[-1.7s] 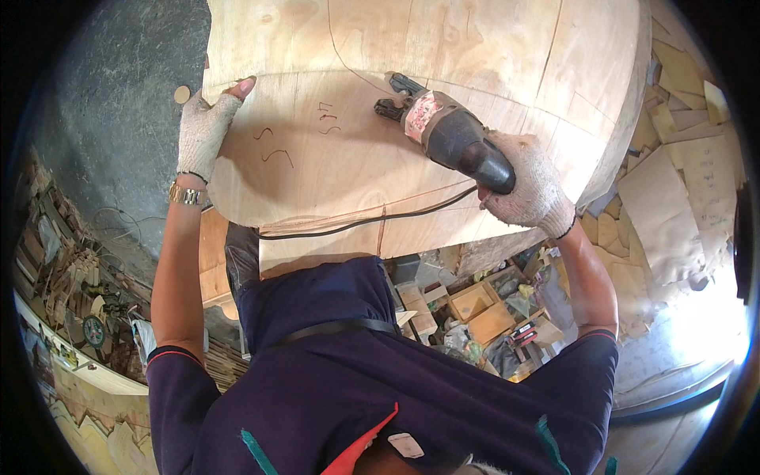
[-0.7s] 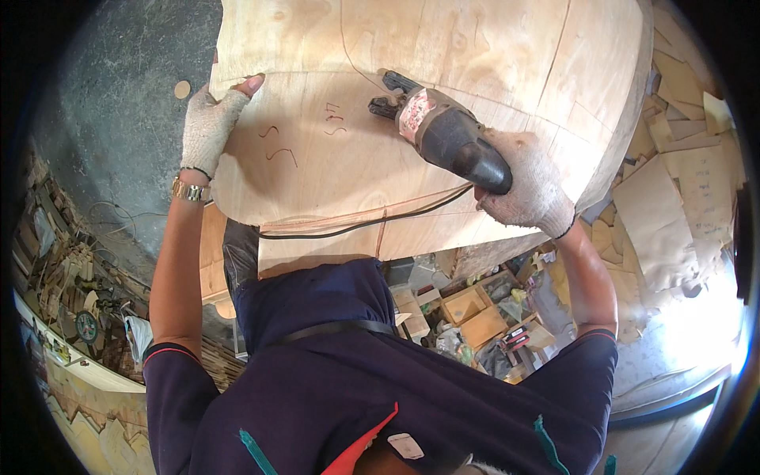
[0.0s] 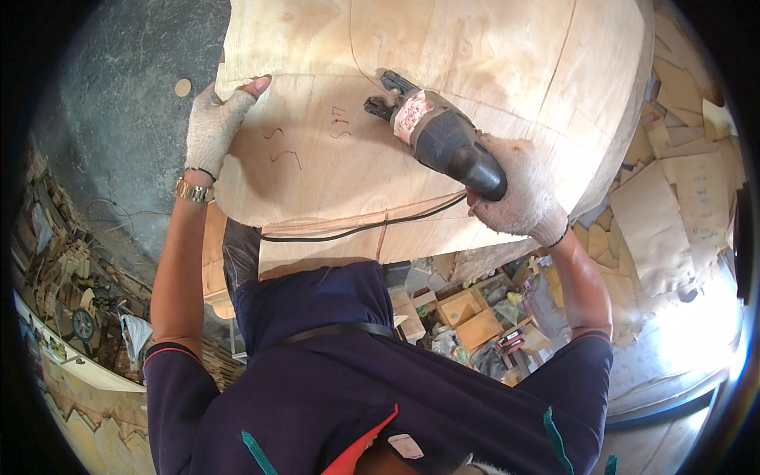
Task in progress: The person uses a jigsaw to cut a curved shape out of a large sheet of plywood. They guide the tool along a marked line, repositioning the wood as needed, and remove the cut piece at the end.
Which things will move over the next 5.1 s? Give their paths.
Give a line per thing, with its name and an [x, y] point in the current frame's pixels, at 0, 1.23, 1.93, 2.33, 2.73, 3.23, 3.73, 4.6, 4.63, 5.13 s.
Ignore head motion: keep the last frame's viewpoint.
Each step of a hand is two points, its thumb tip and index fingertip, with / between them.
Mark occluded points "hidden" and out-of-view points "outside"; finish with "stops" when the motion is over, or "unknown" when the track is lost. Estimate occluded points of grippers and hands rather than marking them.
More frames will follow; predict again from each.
black corded jigsaw with red and white label: [436, 135] [416, 146] [410, 143] [409, 142] [411, 141] [414, 140] [416, 140] [416, 136] stops
left hand: [268, 81]/[250, 85] [268, 105]/[258, 99] [274, 104]/[257, 97] [277, 103]/[260, 95] [279, 104]/[264, 97] [281, 103]/[269, 95] [285, 104]/[268, 98] [285, 113]/[264, 100] stops
right hand: [477, 191]/[474, 165] [452, 202]/[460, 172] [444, 199]/[458, 165] [442, 199]/[451, 163] [437, 200]/[447, 172] [432, 194]/[440, 166] [430, 191]/[434, 160] [411, 181]/[421, 152] [412, 180]/[421, 151] [405, 176]/[417, 148]

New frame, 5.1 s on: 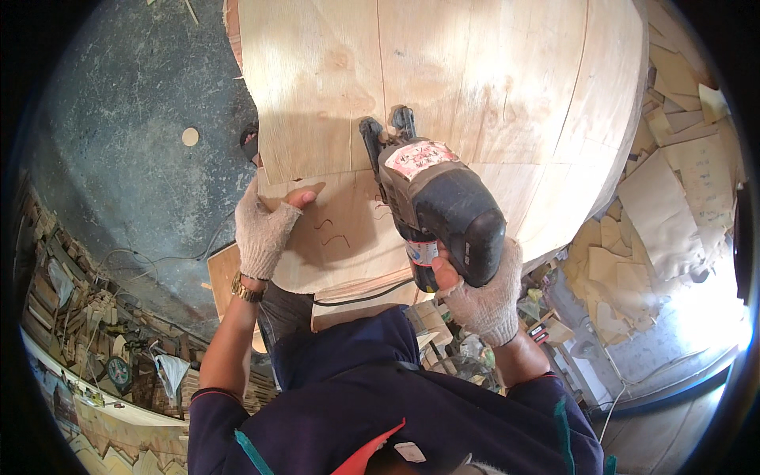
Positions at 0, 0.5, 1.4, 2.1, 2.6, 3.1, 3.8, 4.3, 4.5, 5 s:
black corded jigsaw with red and white label: [438, 197] [439, 192] [382, 130] [343, 102] [343, 102] [343, 102] [496, 215] [490, 229] [483, 223] [473, 223]
left hand: [312, 194]/[286, 174] [313, 193]/[286, 175] [296, 167]/[277, 151] [261, 128]/[253, 110] [307, 163]/[299, 140] [418, 206]/[395, 180] [323, 90]/[300, 94] [388, 31]/[357, 29] [381, 30]/[347, 31] [373, 29]/[344, 29]
right hand: [438, 264]/[444, 232] [438, 259]/[444, 229] [419, 212]/[425, 185] [372, 305]/[376, 296] [397, 278]/[377, 276] [449, 304]/[450, 299] [511, 268]/[536, 249] [500, 269]/[505, 253] stops

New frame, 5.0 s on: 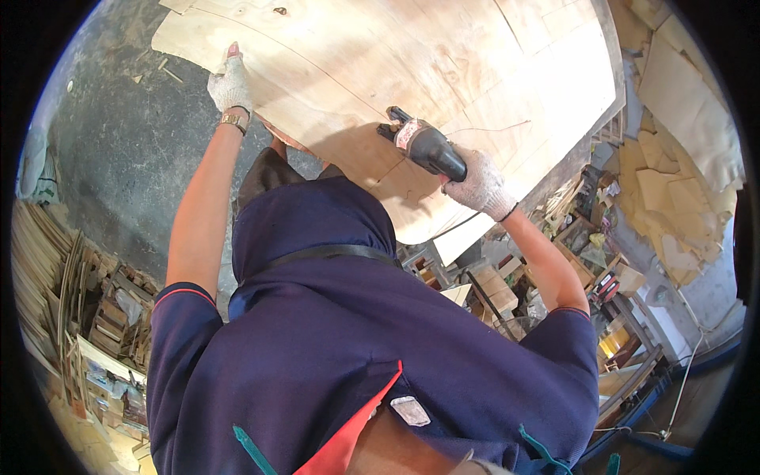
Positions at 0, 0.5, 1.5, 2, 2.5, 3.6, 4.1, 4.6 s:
black corded jigsaw with red and white label: [423, 145] [423, 146] [422, 145] [420, 142] [415, 139] [416, 133] stops
left hand: [235, 44]/[234, 51] [240, 45]/[235, 52] [243, 47]/[241, 51] [242, 48]/[243, 53] [240, 50]/[238, 58] [248, 48]/[242, 60] [255, 45]/[250, 62] [257, 48]/[251, 60]
right hand: [445, 179]/[447, 162] [445, 181]/[445, 163] [445, 182]/[443, 160] [440, 177]/[441, 154] [437, 173]/[437, 147] [434, 167]/[435, 143] [436, 165]/[438, 144] [438, 167]/[441, 149]

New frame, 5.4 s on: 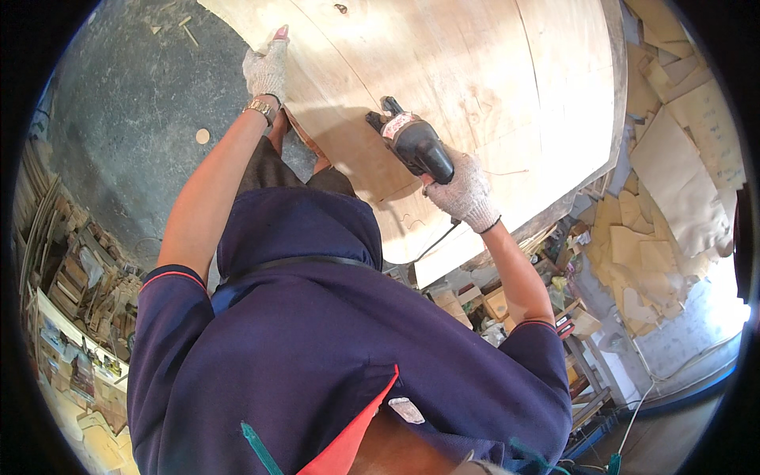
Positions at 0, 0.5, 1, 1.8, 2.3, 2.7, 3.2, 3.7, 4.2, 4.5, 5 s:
left hand: [289, 29]/[271, 41] [293, 30]/[275, 42] [285, 24]/[280, 30] [290, 30]/[273, 37] [292, 28]/[275, 40] [291, 33]/[280, 42] [294, 35]/[278, 46] [294, 36]/[283, 45] [298, 38]/[286, 45] [300, 38]/[286, 48] [271, 17]/[261, 28]

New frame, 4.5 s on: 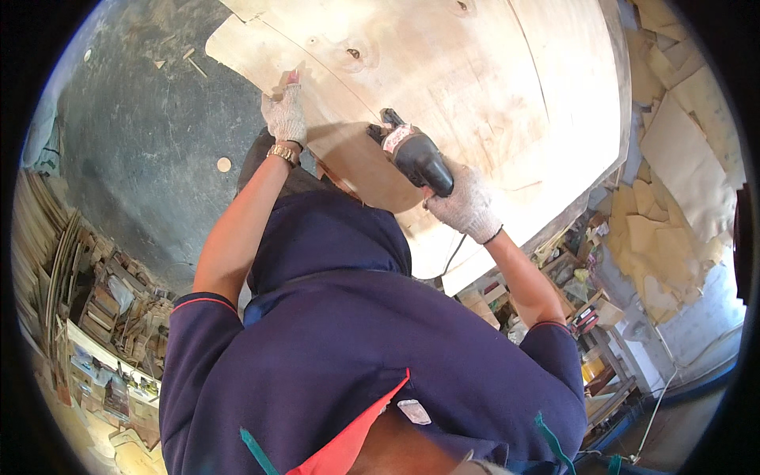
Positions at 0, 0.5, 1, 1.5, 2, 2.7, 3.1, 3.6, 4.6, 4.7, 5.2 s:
black corded jigsaw with red and white label: [412, 153] [414, 154] [413, 152] [411, 150] [411, 148] [409, 149] [407, 145] [406, 143] stops
left hand: [297, 71]/[285, 79] [265, 54]/[258, 62] [272, 53]/[265, 61] [275, 56]/[267, 66] [276, 60]/[269, 68] [279, 66]/[272, 75] [280, 64]/[275, 73] [281, 66]/[276, 74] [242, 32]/[199, 47] [257, 24]/[206, 24] [288, 33]/[263, 45]
right hand: [430, 191]/[433, 172] [432, 188]/[434, 168] [430, 186]/[431, 167] [427, 184]/[430, 164] [427, 184]/[429, 166] [426, 182]/[427, 163] [424, 179]/[426, 160] [424, 177]/[425, 157] [420, 176]/[423, 155] stops

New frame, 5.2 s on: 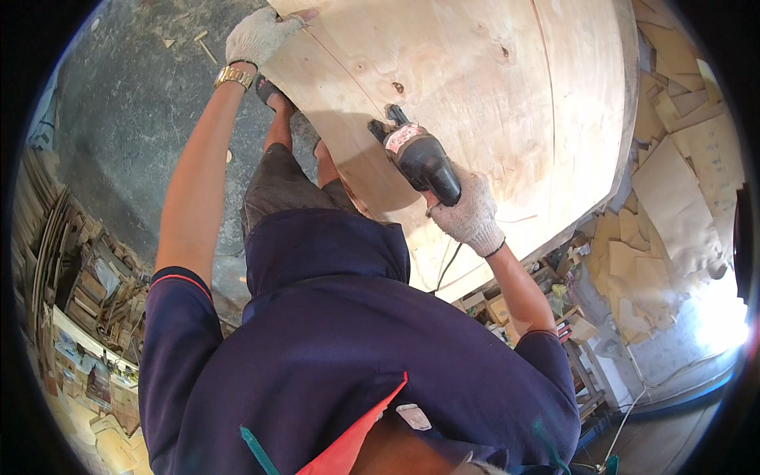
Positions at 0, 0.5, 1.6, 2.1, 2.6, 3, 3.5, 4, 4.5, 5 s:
black corded jigsaw with red and white label: [418, 156] [417, 153] [414, 152] [412, 146] [411, 143] [409, 141] [407, 139] [405, 137] [403, 133] [418, 128]
left hand: [312, 20]/[280, 27] [316, 23]/[284, 28] [318, 31]/[283, 35] [315, 29]/[286, 32] [319, 30]/[290, 34] [320, 31]/[291, 34] [320, 33]/[289, 36] [322, 33]/[291, 35] [314, 35]/[290, 34] [339, 32]/[307, 45]
right hand: [429, 193]/[434, 171] [429, 193]/[434, 172] [427, 192]/[433, 173] [426, 186]/[433, 166] [421, 184]/[429, 162] [423, 181]/[431, 162] [421, 180]/[429, 161] [419, 178]/[429, 156] [417, 173]/[424, 153] [428, 163]/[440, 140]

